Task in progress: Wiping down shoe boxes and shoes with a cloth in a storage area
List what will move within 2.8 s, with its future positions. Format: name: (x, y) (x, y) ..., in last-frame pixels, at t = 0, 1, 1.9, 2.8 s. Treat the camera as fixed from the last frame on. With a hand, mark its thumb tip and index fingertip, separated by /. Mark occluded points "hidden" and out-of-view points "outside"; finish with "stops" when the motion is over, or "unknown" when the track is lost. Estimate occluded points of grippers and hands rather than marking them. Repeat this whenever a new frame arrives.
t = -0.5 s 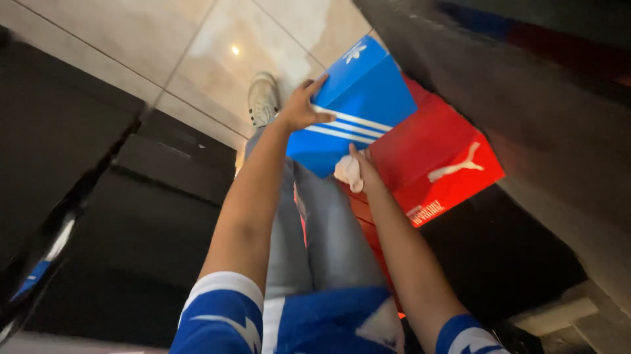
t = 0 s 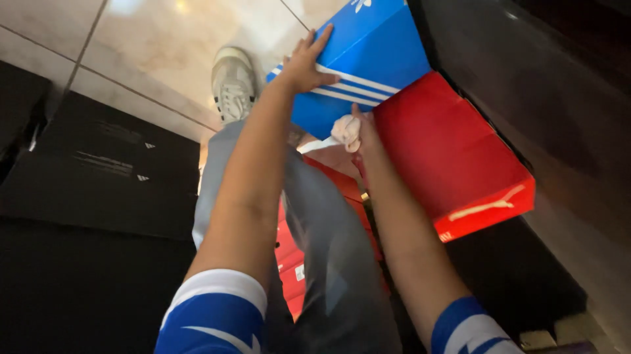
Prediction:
blue Adidas shoe box: (360, 67) (372, 72) (373, 75) (378, 83)
crumpled pale pink cloth: (346, 132) (327, 131) (330, 125) (337, 136)
left hand: (336, 77)/(328, 26) (350, 79)/(345, 44) (338, 81)/(343, 50) (330, 97)/(342, 68)
right hand: (355, 104)/(354, 102) (328, 129)/(326, 121) (307, 139)/(319, 122) (346, 131)/(346, 131)

